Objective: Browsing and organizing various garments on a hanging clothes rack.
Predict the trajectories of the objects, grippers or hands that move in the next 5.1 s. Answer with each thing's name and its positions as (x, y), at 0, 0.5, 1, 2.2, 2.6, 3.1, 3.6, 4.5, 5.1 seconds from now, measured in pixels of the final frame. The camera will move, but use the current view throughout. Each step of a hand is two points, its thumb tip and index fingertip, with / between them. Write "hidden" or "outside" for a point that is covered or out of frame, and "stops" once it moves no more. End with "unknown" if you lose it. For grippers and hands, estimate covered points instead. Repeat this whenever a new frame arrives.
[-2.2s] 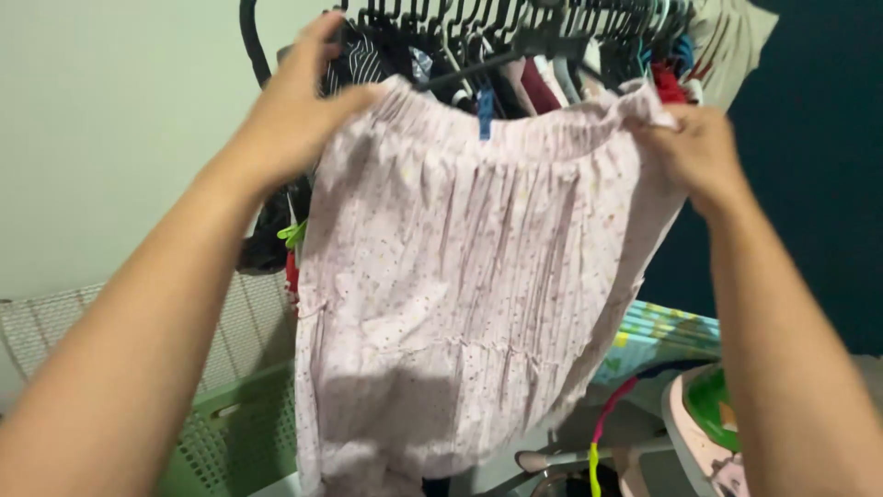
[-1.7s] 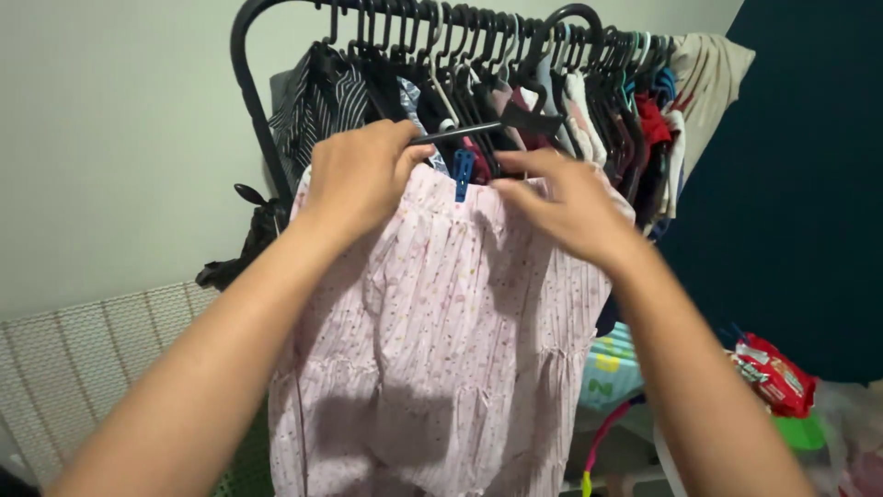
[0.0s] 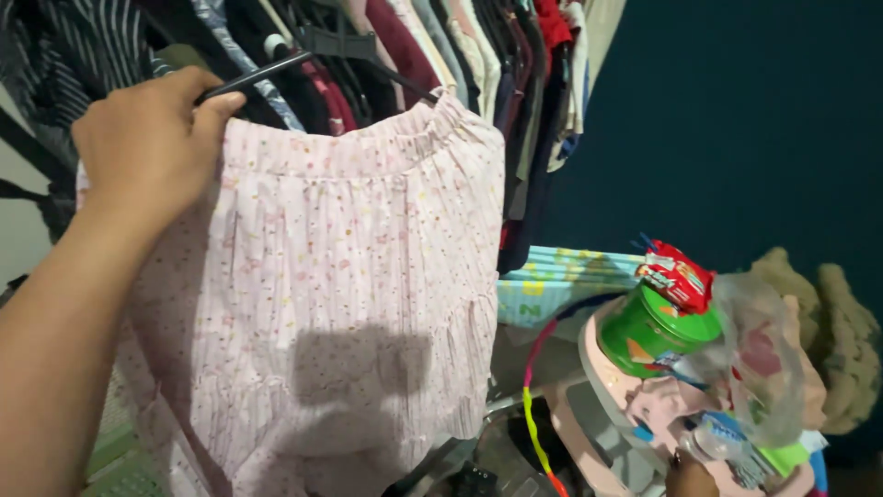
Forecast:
pink patterned blouse: (324, 304) (329, 304) (332, 308) (331, 311) (330, 317) (344, 311) (342, 333) (405, 328) (503, 302)
black plastic hanger: (338, 44) (343, 39) (340, 46) (383, 75) (381, 89) (364, 83) (341, 56) outside (449, 1)
left hand: (233, 95)/(214, 86) (240, 95)/(222, 87) (241, 98)/(225, 90) (220, 134)/(212, 122) (178, 130)/(187, 129) (132, 150)/(140, 147) (289, 96)/(286, 105) (393, 53)/(417, 94) (475, 94)/(454, 41)

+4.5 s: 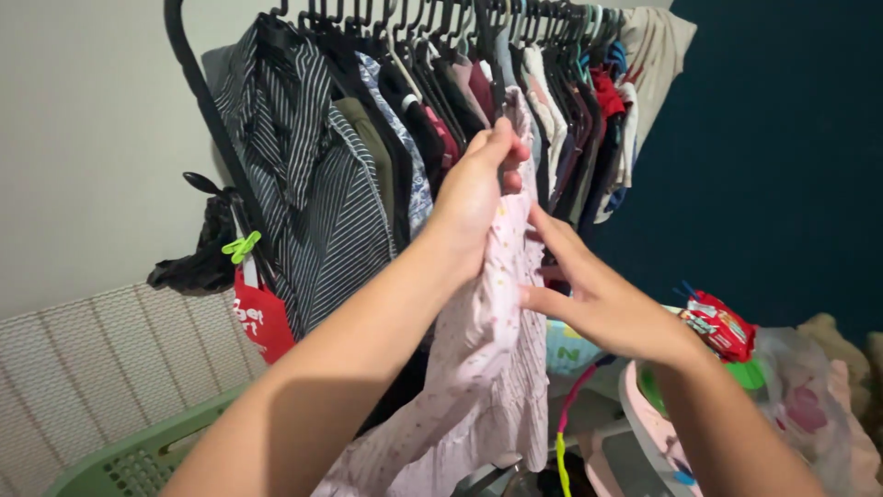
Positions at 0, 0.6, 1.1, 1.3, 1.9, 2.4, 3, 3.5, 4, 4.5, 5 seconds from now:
pink patterned blouse: (490, 338) (573, 327) (589, 291) (543, 270) (472, 265) (510, 251) (504, 278) (480, 286) (501, 288) (491, 279) (481, 283)
black plastic hanger: (497, 90) (559, 99) (877, 11) outside outside (582, 2) (531, 117) (492, 117) (491, 146) (424, 161) (457, 158)
left hand: (507, 128)/(520, 158) (573, 164)/(558, 125) (382, 62)/(402, 58) outside (273, 34)/(280, 27) (432, 71)/(413, 75) (488, 162)/(489, 176) (454, 163)/(449, 181) (474, 202)/(445, 229) (406, 188)/(410, 206) (441, 193)/(421, 191)
right hand: (523, 296)/(531, 205) (743, 217)/(747, 177) outside (815, 65)/(810, 67) (691, 92)/(687, 90) (684, 104)/(689, 97) (675, 123)/(659, 121) (556, 208)/(559, 212) (630, 166)/(643, 153) (627, 144)/(636, 133) (604, 118)/(600, 97)

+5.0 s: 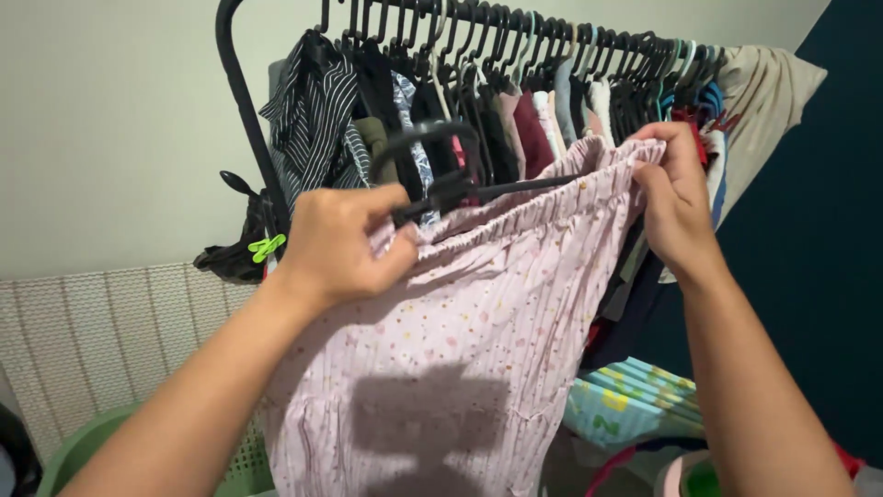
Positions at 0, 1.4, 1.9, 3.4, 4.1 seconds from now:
pink patterned blouse: (448, 338) (463, 242) (494, 239) (467, 361) (437, 346)
black plastic hanger: (444, 193) outside outside (533, 197) (478, 143)
left hand: (407, 233)/(393, 226) (225, 6)/(280, 41) (338, 236)/(314, 204) (370, 197)/(373, 187) (392, 184)/(384, 179)
right hand: (639, 164)/(636, 139) (722, 29)/(739, 46) (758, 18)/(764, 50) (551, 79)/(559, 126) (566, 144)/(553, 124)

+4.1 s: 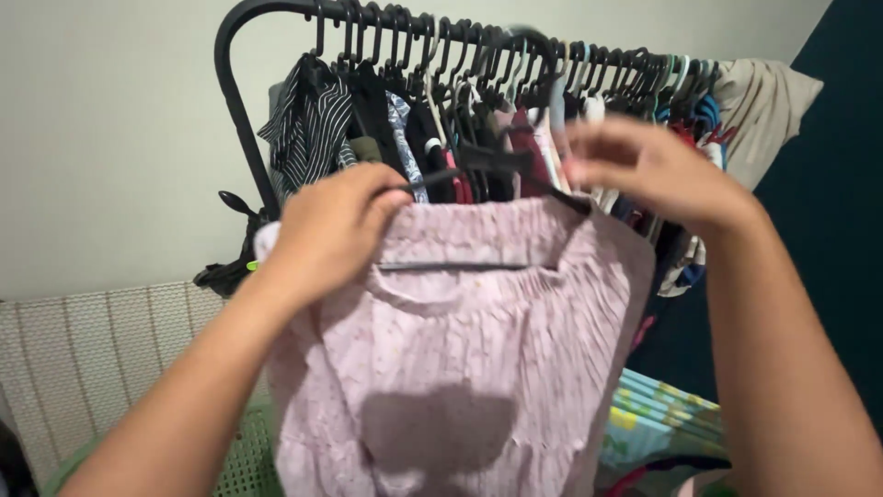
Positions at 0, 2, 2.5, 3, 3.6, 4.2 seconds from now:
pink patterned blouse: (455, 359) hidden hidden (761, 350) (665, 275) (654, 346)
black plastic hanger: (493, 163) hidden hidden (779, 152) (669, 90) (673, 201)
left hand: (411, 203)/(402, 198) (605, 213)/(623, 185) (607, 204)/(620, 187) (615, 207)/(633, 187) (604, 213)/(599, 189) (599, 208)/(595, 186)

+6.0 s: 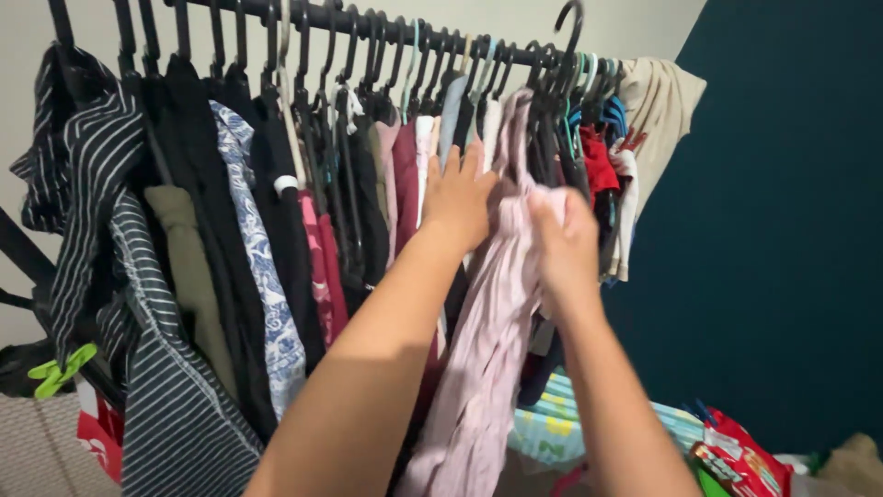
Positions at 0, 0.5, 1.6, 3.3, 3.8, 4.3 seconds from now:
pink patterned blouse: (490, 324) (498, 310) (496, 322) hidden outside (181, 421)
black plastic hanger: (555, 90) (506, 95) (518, 114) hidden outside outside
black shirt with white stripes: (131, 290) (131, 290) (131, 290) (54, 373) outside hidden
left hand: (480, 210)/(489, 180) (479, 212)/(487, 172) (480, 219)/(484, 181) (202, 307)/(179, 287) (137, 462)/(178, 430) outside
right hand: (535, 197)/(532, 204) (505, 155)/(501, 171) (499, 190)/(497, 179) unknown

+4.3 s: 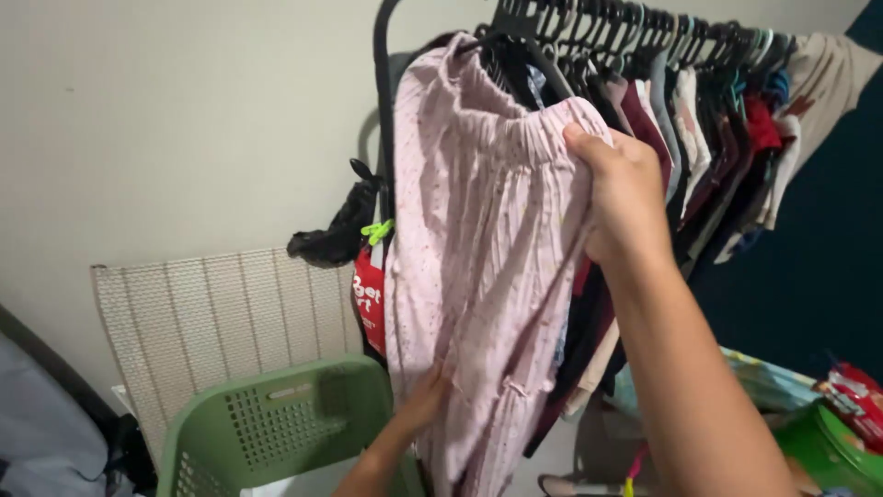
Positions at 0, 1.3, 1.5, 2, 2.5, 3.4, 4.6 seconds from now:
pink patterned blouse: (483, 262) (449, 259) (453, 253) (457, 238) (469, 258) (451, 228) (444, 231)
black plastic hanger: (513, 28) (455, 38) stops
black shirt with white stripes: hidden (498, 134) (504, 135) (508, 138) (526, 143) (515, 138) (505, 145)
left hand: (449, 376)/(450, 362) (478, 123)/(451, 98) (483, 115)/(453, 99) (490, 92)/(470, 68) (506, 94)/(481, 60) (499, 106)/(472, 72) (487, 109)/(457, 62)
right hand: (571, 130)/(554, 134) (506, 148)/(519, 101) (501, 132)/(505, 102) (507, 132)/(504, 97) (477, 255)/(494, 219) (387, 269)/(372, 269) (472, 280)/(447, 269)

